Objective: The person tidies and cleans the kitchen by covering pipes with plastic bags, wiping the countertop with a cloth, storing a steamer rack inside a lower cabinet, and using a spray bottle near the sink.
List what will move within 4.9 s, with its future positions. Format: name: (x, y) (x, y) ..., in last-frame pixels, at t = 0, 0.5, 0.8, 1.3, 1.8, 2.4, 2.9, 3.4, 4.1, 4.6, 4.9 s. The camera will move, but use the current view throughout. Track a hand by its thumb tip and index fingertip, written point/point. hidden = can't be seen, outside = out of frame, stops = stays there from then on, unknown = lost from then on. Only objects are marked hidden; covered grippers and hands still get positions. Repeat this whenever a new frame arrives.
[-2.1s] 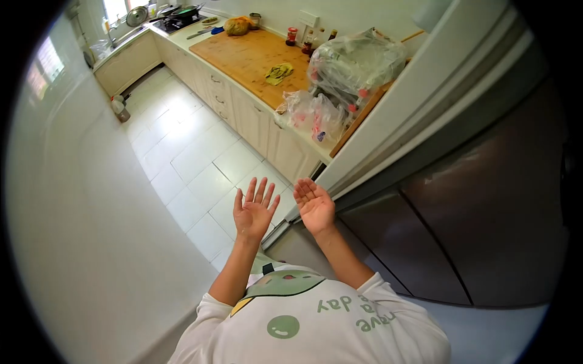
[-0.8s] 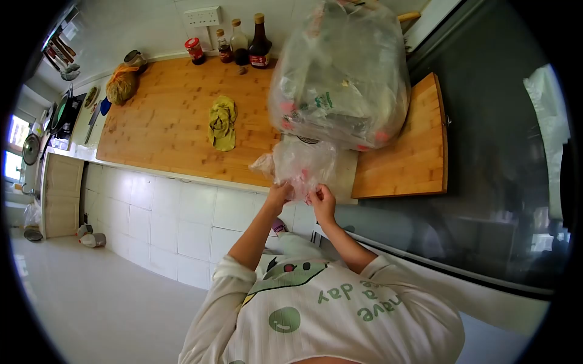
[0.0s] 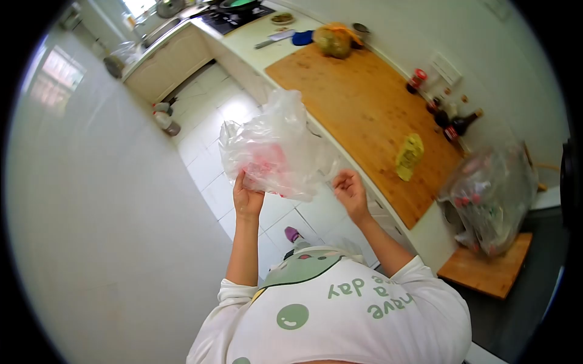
translucent plastic bag with red print: (273, 150) (167, 139) (140, 109) (122, 93) (134, 64) (132, 37) (118, 37) (107, 39) (98, 29) (92, 39) (89, 34)
left hand: (241, 173)/(248, 163) (176, 158)/(183, 150) (142, 136)/(149, 131) (125, 119)/(131, 114) (129, 93)/(132, 90) (115, 63)/(115, 64) (116, 41)/(117, 41) (112, 41)/(110, 44) (89, 39)/(86, 41) (91, 43)/(86, 45) (93, 39)/(90, 36)
right hand: (332, 195)/(336, 181) (191, 133)/(190, 113) (182, 79)/(181, 75) (140, 78)/(139, 78) (156, 44)/(159, 43) (160, 28)/(161, 26) (126, 43)/(126, 43) (114, 45)/(113, 45) (101, 31)/(99, 30) (86, 41)/(86, 34) (88, 37)/(87, 37)

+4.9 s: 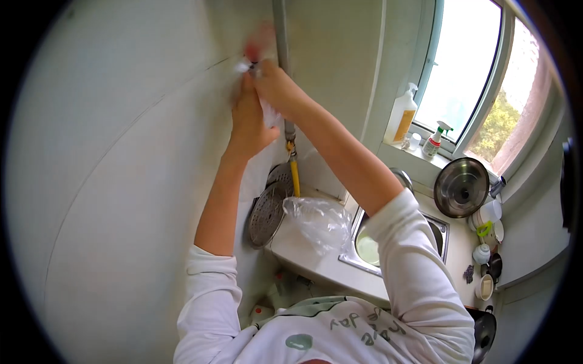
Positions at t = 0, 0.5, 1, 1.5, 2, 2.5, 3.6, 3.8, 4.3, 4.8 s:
translucent plastic bag with red print: (260, 68) (293, 124) (284, 133) (289, 127) stops
left hand: (268, 116)/(265, 82) (280, 113)/(285, 99) (285, 158)/(271, 139) (361, 297)/(372, 287) outside unknown
right hand: (253, 79)/(254, 69) (298, 100)/(286, 97) (307, 141)/(302, 123) (385, 314)/(389, 302) unknown

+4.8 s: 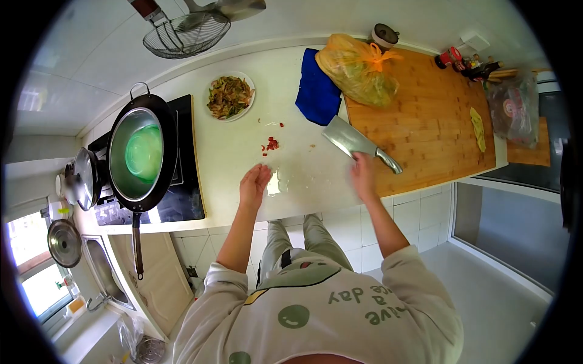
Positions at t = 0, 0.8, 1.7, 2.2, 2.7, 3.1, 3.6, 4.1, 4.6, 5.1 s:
red chili scraps: (270, 146) hidden (232, 181) hidden hidden hidden (141, 348) (130, 342) hidden hidden
left hand: (256, 169)/(261, 165) (251, 193)/(261, 192) (244, 225)/(252, 225) (238, 225)/(247, 224) (226, 265)/(218, 264) (164, 310)/(163, 309) (138, 349)/(135, 348) (127, 344)/(126, 343) (120, 344)/(117, 342) (113, 327)/(110, 317)
right hand: (353, 166)/(355, 153) (255, 141)/(254, 123) (237, 179)/(229, 175) (230, 218)/(221, 215) (214, 272)/(210, 274) (167, 326)/(164, 328) (133, 347)/(129, 347) (117, 339)/(114, 337) (112, 336)/(107, 335) (114, 324)/(107, 314)

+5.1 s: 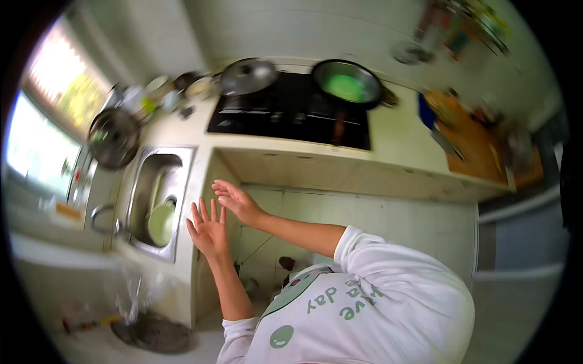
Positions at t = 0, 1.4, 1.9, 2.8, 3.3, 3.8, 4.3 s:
steel cleaver: (445, 143) (445, 143) (445, 143) (443, 140) (434, 148) (420, 155) (411, 153)
yellow cloth: (496, 157) (496, 157) (494, 154) (477, 158) (440, 141) (421, 132) (405, 125)
left hand: (187, 219)/(194, 202) (495, 177)/(496, 181) (485, 160)/(485, 162) (462, 154)/(457, 153) (454, 171)/(451, 168) (444, 177)/(439, 175) (438, 174)/(432, 172)
right hand: (221, 200)/(216, 182) (512, 188)/(510, 186) (500, 157)/(501, 152) (481, 161)/(482, 153) (448, 146)/(447, 140) (421, 133)/(425, 123) (420, 131)/(414, 121)

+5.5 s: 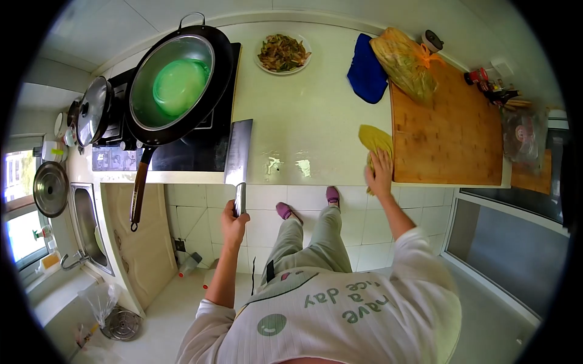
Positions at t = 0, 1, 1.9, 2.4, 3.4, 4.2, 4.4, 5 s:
steel cleaver: (239, 158) (252, 137) (290, 125) (290, 125) (290, 125) (290, 125) (290, 125) hidden
yellow cloth: (376, 144) (286, 174) (273, 173) (189, 187) (86, 180) (94, 166) (82, 161) (86, 231)
left hand: (246, 216)/(242, 208) (272, 185)/(267, 183) (316, 160)/(307, 154) (215, 269)/(213, 266) (127, 253)/(128, 251) (99, 237)/(101, 235) (98, 234)/(99, 232) (105, 255)/(106, 253)
right hand: (364, 165)/(367, 151) (295, 191)/(292, 190) (278, 194)/(264, 186) (205, 198)/(192, 196) (94, 187)/(88, 184) (102, 175)/(99, 164) (90, 168)/(86, 159) (99, 239)/(91, 234)

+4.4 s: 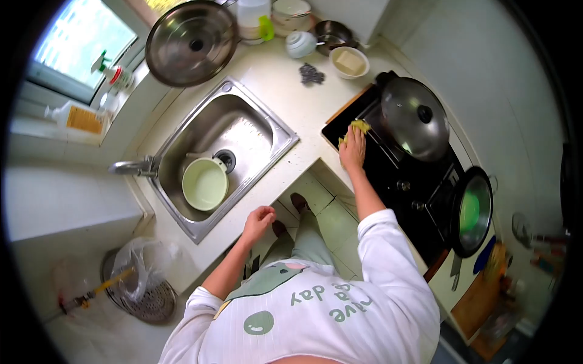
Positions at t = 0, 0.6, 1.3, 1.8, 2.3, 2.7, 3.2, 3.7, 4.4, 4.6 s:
yellow cloth: (357, 129) (248, 188) (196, 241) (172, 268) (151, 260) (149, 252) (140, 256) (130, 261) (130, 261) hidden
clear plastic bag: (146, 265) (146, 265) (129, 262) (168, 344) (183, 347) (165, 309) (154, 310) (145, 280) (152, 286) (129, 266)
round perforated steel steamer racks: (144, 293) (144, 293) (144, 293) (144, 293) (144, 293) (144, 293) (144, 293) (144, 293) (153, 304) (169, 324)
left hand: (272, 214)/(274, 212) (241, 236)/(242, 233) (130, 278)/(129, 275) (158, 350)/(154, 343) (181, 347)/(178, 342) (162, 305)/(157, 300) (154, 304)/(149, 300) (145, 284)/(133, 284) (150, 328)/(154, 330) (171, 352)/(173, 351)
right hand: (345, 142)/(351, 127) (251, 211)/(243, 194) (178, 256)/(173, 254) (185, 281)/(176, 278) (163, 275)/(158, 274) (157, 261)/(152, 261) (139, 251)/(134, 252) (170, 259)/(161, 243) (163, 263)/(160, 258) (135, 238)/(135, 232)

